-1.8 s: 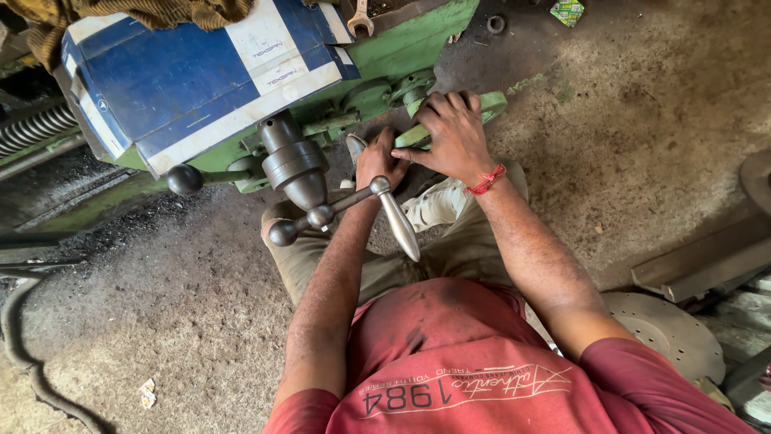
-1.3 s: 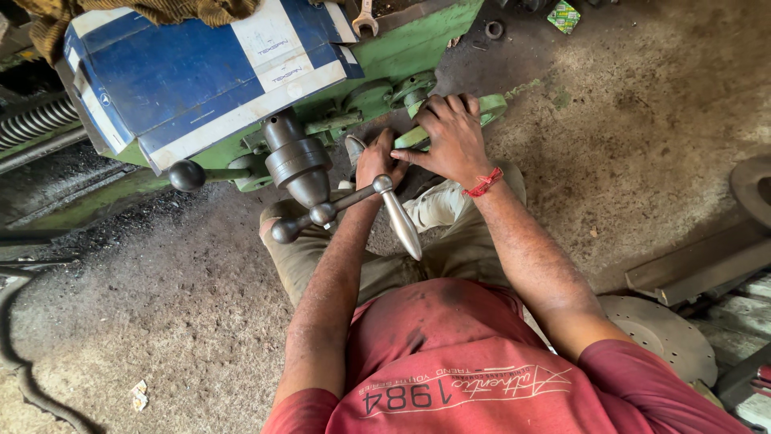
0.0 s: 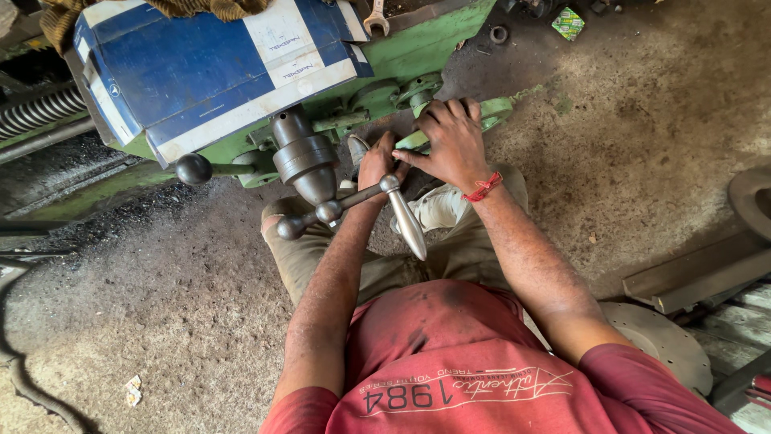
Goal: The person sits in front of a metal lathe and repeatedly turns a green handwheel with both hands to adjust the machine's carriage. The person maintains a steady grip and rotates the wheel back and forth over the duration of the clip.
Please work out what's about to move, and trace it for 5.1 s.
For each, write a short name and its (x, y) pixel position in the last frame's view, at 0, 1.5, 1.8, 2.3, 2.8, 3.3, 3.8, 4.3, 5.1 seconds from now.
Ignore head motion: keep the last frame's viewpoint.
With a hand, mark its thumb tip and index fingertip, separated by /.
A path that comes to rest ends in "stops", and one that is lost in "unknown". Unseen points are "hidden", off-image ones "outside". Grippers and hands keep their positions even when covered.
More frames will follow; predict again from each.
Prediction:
green handwheel: (454, 129) (462, 126) (461, 125) (461, 125) (465, 132) (491, 135) stops
left hand: (405, 162)/(394, 144) (411, 159)/(401, 141) (410, 158)/(398, 140) (410, 157)/(396, 137) (410, 165)/(399, 143) (448, 164)/(441, 130) (443, 160)/(437, 142) (439, 168)/(438, 133) (448, 166)/(436, 128)
right hand: (396, 157)/(421, 125) (402, 151)/(426, 125) (401, 149)/(424, 124) (402, 150)/(421, 127) (406, 158)/(425, 136) (423, 156)/(442, 93) (413, 168)/(435, 103) (440, 157)/(447, 122) (488, 107)/(503, 114)

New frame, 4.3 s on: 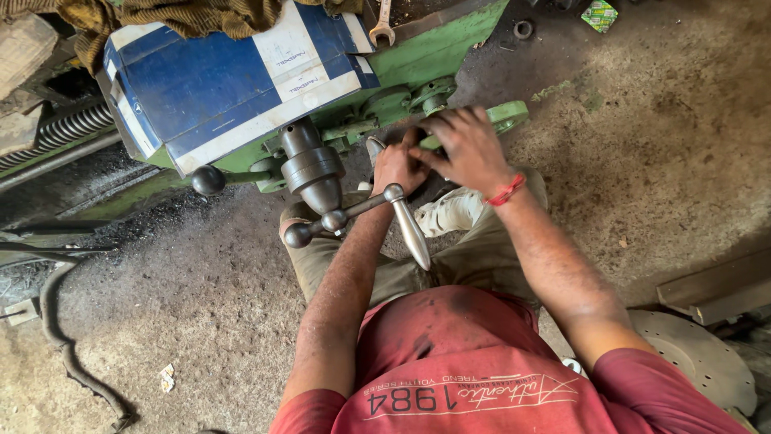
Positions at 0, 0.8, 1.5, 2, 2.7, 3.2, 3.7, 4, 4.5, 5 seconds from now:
left hand: (420, 165)/(417, 131) (425, 163)/(413, 127) (456, 148)/(450, 121) (451, 138)/(448, 119) (451, 143)/(448, 126) (451, 145)/(447, 121) (455, 144)/(446, 122) (453, 144)/(443, 127) stops
right hand: (413, 154)/(421, 121) (459, 106)/(476, 111) (454, 110)/(472, 115) (456, 108)/(472, 115) (456, 109)/(472, 117) (455, 107)/(471, 115) (452, 110)/(469, 117) (449, 111)/(467, 118) stops

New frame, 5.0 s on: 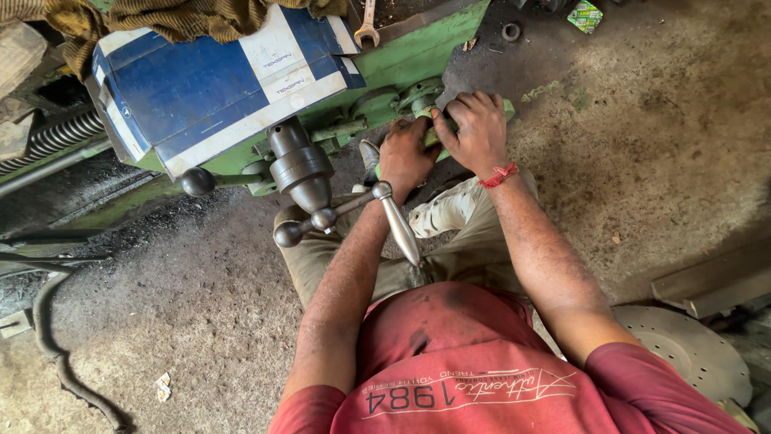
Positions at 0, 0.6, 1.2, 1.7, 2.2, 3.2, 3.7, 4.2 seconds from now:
left hand: (439, 145)/(427, 128) (436, 146)/(426, 129) (435, 149)/(424, 132) (435, 151)/(424, 132) (434, 153)/(425, 134) (434, 159)/(425, 135) stops
right hand: (434, 113)/(451, 117) (434, 115)/(449, 117) (434, 116)/(448, 119) (432, 118)/(448, 121) (433, 121)/(448, 121) (434, 124)/(448, 126) (430, 126)/(445, 126) (428, 128)/(442, 128)

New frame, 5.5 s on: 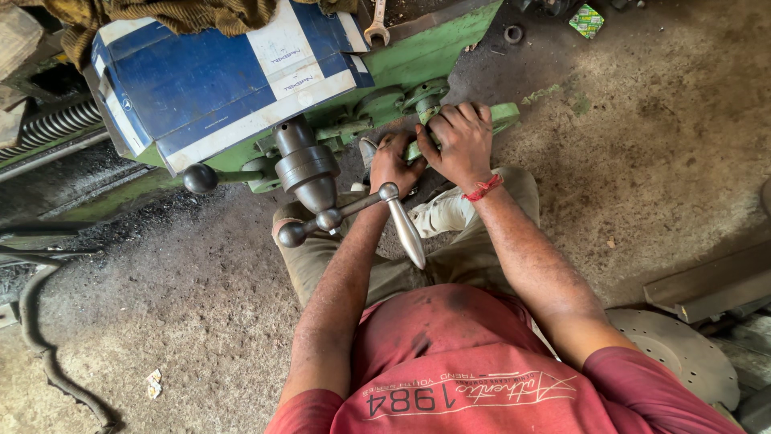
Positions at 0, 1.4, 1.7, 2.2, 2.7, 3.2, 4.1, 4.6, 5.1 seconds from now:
left hand: (422, 158)/(414, 136) (428, 149)/(415, 139) (432, 150)/(420, 134) (464, 142)/(457, 113) (462, 148)/(450, 126) (459, 148)/(448, 127) (454, 148)/(445, 126) (453, 150)/(440, 132) (448, 154)/(434, 137)
right hand: (420, 127)/(433, 129) (474, 93)/(485, 102) (471, 95)/(481, 103) (470, 100)/(478, 106) (472, 108)/(478, 114) (471, 109)/(479, 115) (466, 110)/(475, 114) stops

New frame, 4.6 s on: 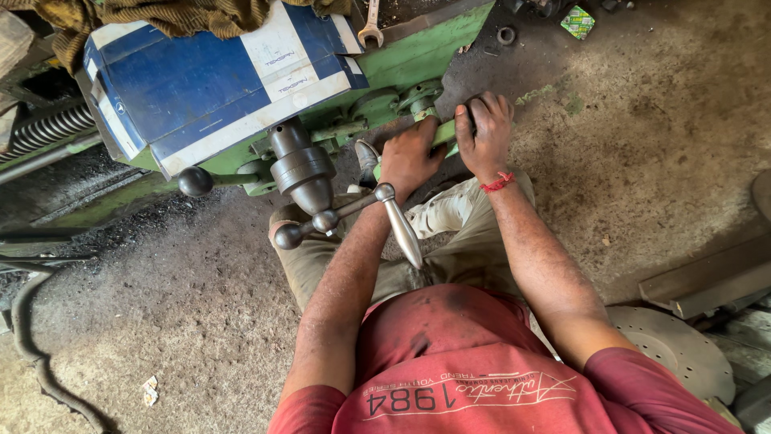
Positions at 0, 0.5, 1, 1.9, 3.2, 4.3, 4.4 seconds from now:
green handwheel: (448, 135) (450, 136) (449, 135) (452, 136) (455, 133) (465, 96) (465, 93)
left hand: (445, 148)/(431, 130) (439, 152)/(426, 136) (436, 153)/(424, 135) (433, 156)/(421, 135) (432, 154)/(421, 129) (448, 122)/(435, 96) (447, 119)/(435, 93)
right hand: (458, 107)/(466, 114) (457, 111)/(465, 116) (455, 111)/(464, 115) (455, 114)/(464, 118) (453, 110)/(464, 116) (472, 70)/(481, 73) (472, 66)/(482, 69)

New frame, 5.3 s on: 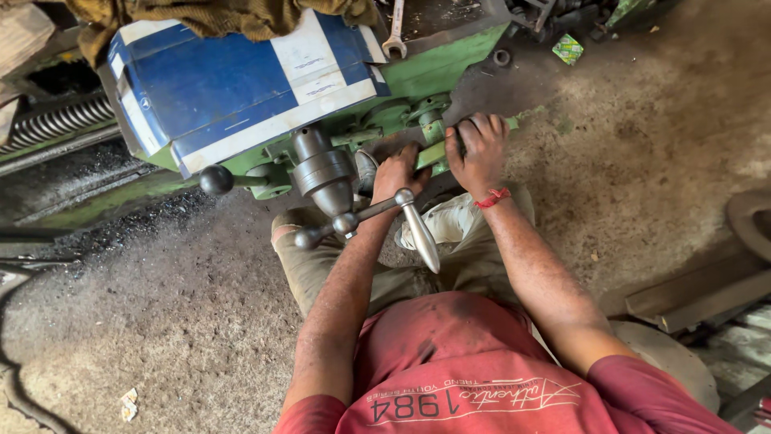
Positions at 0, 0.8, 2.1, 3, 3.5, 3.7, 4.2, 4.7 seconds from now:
left hand: (428, 171)/(419, 150) (424, 172)/(413, 155) (468, 152)/(455, 131) (458, 168)/(446, 149) (453, 171)/(439, 156) (452, 171)/(438, 157) stops
right hand: (450, 130)/(459, 133) (473, 121)/(481, 127) (482, 112)/(490, 115) (496, 121)/(494, 124) (493, 126)/(490, 132) stops

